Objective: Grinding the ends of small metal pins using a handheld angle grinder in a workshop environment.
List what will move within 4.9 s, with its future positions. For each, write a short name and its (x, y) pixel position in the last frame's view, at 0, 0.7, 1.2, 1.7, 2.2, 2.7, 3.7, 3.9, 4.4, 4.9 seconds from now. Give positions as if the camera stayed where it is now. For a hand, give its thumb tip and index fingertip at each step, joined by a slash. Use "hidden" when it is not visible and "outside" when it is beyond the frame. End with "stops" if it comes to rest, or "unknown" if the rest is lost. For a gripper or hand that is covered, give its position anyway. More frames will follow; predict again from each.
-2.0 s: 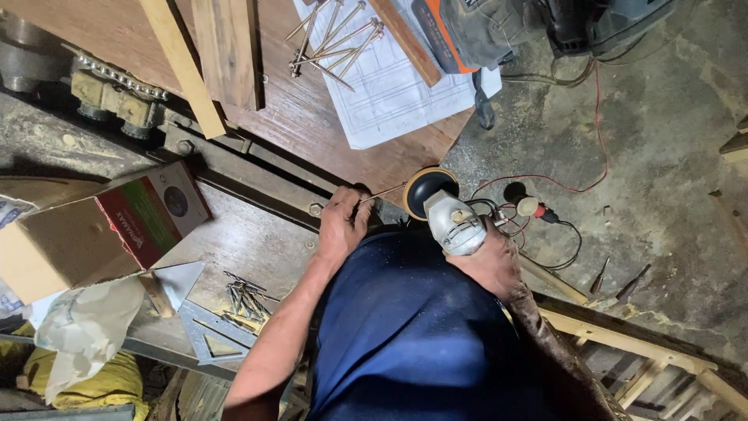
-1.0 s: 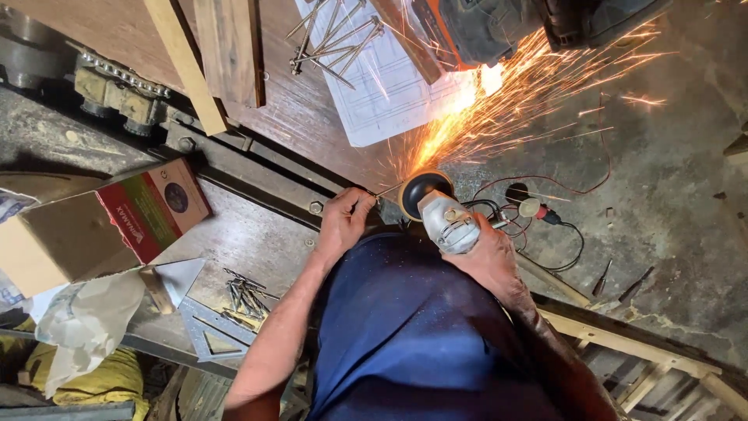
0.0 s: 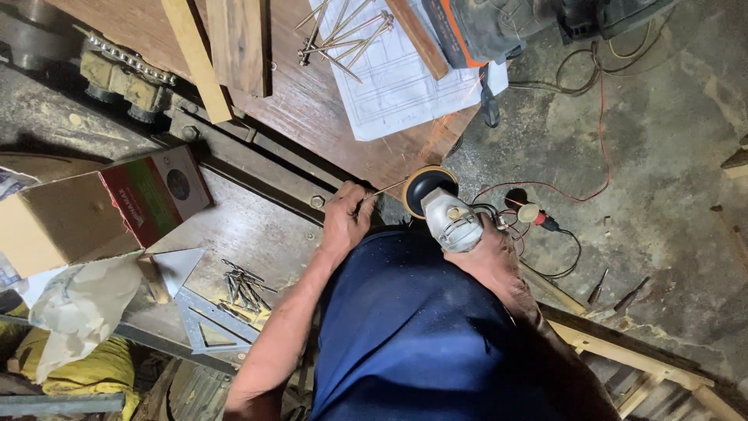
angle grinder: (446, 214) (441, 216) (440, 213) (493, 213) (526, 176) (523, 157) (517, 178) (512, 203) (516, 234) (516, 234)
long metal pin: (382, 191) (379, 193) (378, 194) (370, 207) (368, 296) (383, 341) hidden hidden hidden hidden
left hand: (374, 198)/(371, 203) (375, 198)/(370, 206) (375, 196)/(373, 205) (367, 206)/(372, 213) (359, 295)/(362, 282) (379, 350)/(381, 327) (126, 192)/(117, 196) (308, 112)/(308, 96) (301, 74)/(301, 66) (365, 142)/(365, 139)
right hand: (444, 250)/(471, 226) (442, 248)/(467, 225) (439, 250)/(466, 219) (489, 250)/(520, 240) (525, 219)/(544, 196) (532, 199)/(546, 177) (506, 223)/(526, 210) (491, 238)/(512, 228) (494, 251)/(516, 250) (480, 261)/(510, 262)

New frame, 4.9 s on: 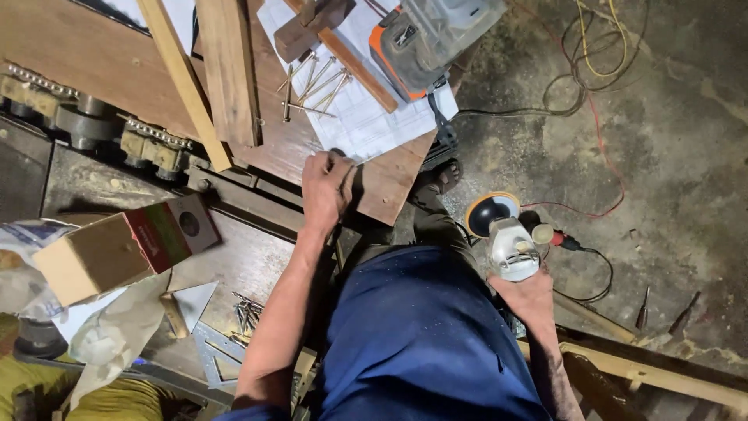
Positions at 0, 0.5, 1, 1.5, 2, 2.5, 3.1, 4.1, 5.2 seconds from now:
angle grinder: (507, 242) (475, 241) (450, 232) (430, 227) (424, 228) (426, 227) (477, 230) (461, 235) (432, 221)
long metal pin: hidden (365, 209) (372, 210) (370, 210) (364, 213) (368, 212) (346, 257) (371, 214) (367, 214)
left hand: (349, 172)/(349, 171) (358, 222)/(356, 216) (360, 222)/(355, 225) (358, 220)/(354, 225) (358, 219)/(356, 226) (355, 217)/(356, 227) (346, 251)/(344, 266) (356, 220)/(358, 235) (353, 218)/(357, 234)
right hand: (477, 272)/(507, 270) (454, 275)/(489, 264) (443, 261)/(472, 242) (431, 262)/(460, 235) (428, 258)/(450, 236) (431, 258)/(453, 234) (457, 267)/(491, 252) (450, 264)/(482, 250) (433, 253)/(453, 229)

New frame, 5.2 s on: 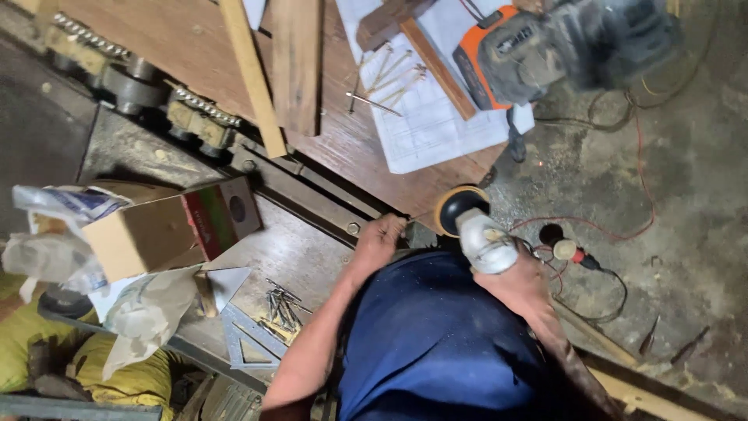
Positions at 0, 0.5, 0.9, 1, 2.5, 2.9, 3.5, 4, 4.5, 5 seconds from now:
angle grinder: (480, 235) (519, 230) (515, 230) (515, 236) (505, 247) (485, 246) (470, 242) stops
long metal pin: (355, 85) (355, 85) (355, 85) (355, 85) (424, 216) (419, 217) stops
left hand: (401, 220)/(401, 237) (180, 277)/(186, 288) (266, 183)/(262, 179) (331, 134)/(324, 126) (418, 225)/(419, 219) (411, 229)/(406, 230) (407, 221)/(401, 229) (410, 222)/(410, 226) stops
right hand: (478, 268)/(500, 245) (498, 270)/(504, 218) (526, 246)/(527, 245) (500, 267)/(529, 240) (497, 268)/(522, 260) (479, 278)/(506, 258) (470, 275)/(495, 253) (471, 279)/(498, 251) stops

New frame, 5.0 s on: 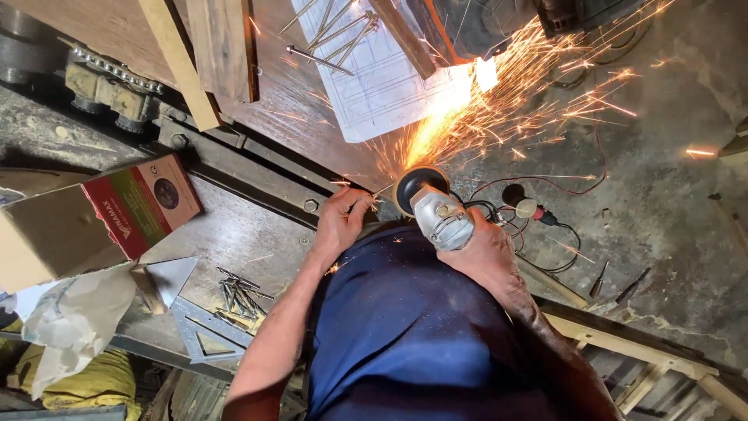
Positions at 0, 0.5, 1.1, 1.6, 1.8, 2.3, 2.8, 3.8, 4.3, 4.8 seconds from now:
angle grinder: (436, 213) (453, 211) (439, 210) (437, 211) (438, 210) (439, 211) (454, 212) (435, 210) stops
right hand: (436, 251)/(464, 221) (454, 240)/(475, 226) (442, 249)/(465, 225) (440, 246)/(461, 222) (440, 246)/(461, 223) (439, 247)/(464, 222) (452, 238)/(479, 226) (437, 243)/(460, 220) stops

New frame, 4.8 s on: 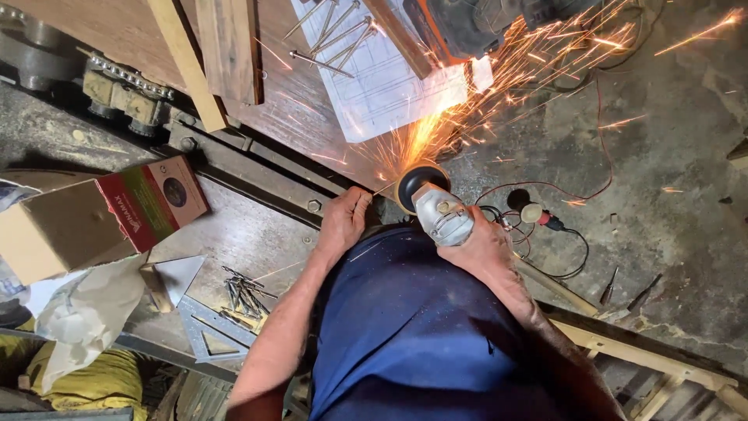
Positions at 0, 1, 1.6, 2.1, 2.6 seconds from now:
angle grinder: (438, 210) (503, 214) (489, 220) (476, 214) (452, 212)
long metal pin: (379, 191) (360, 258) (376, 194) (386, 184) (384, 186)
left hand: (368, 194)/(368, 204) (343, 246)/(353, 243) (344, 195)/(352, 195) (369, 189)/(365, 205) (369, 192)/(360, 205)
right hand: (437, 246)/(462, 218) (487, 242)/(506, 223) (465, 260)/(472, 254) (492, 215)/(477, 216) (447, 247)/(476, 210)

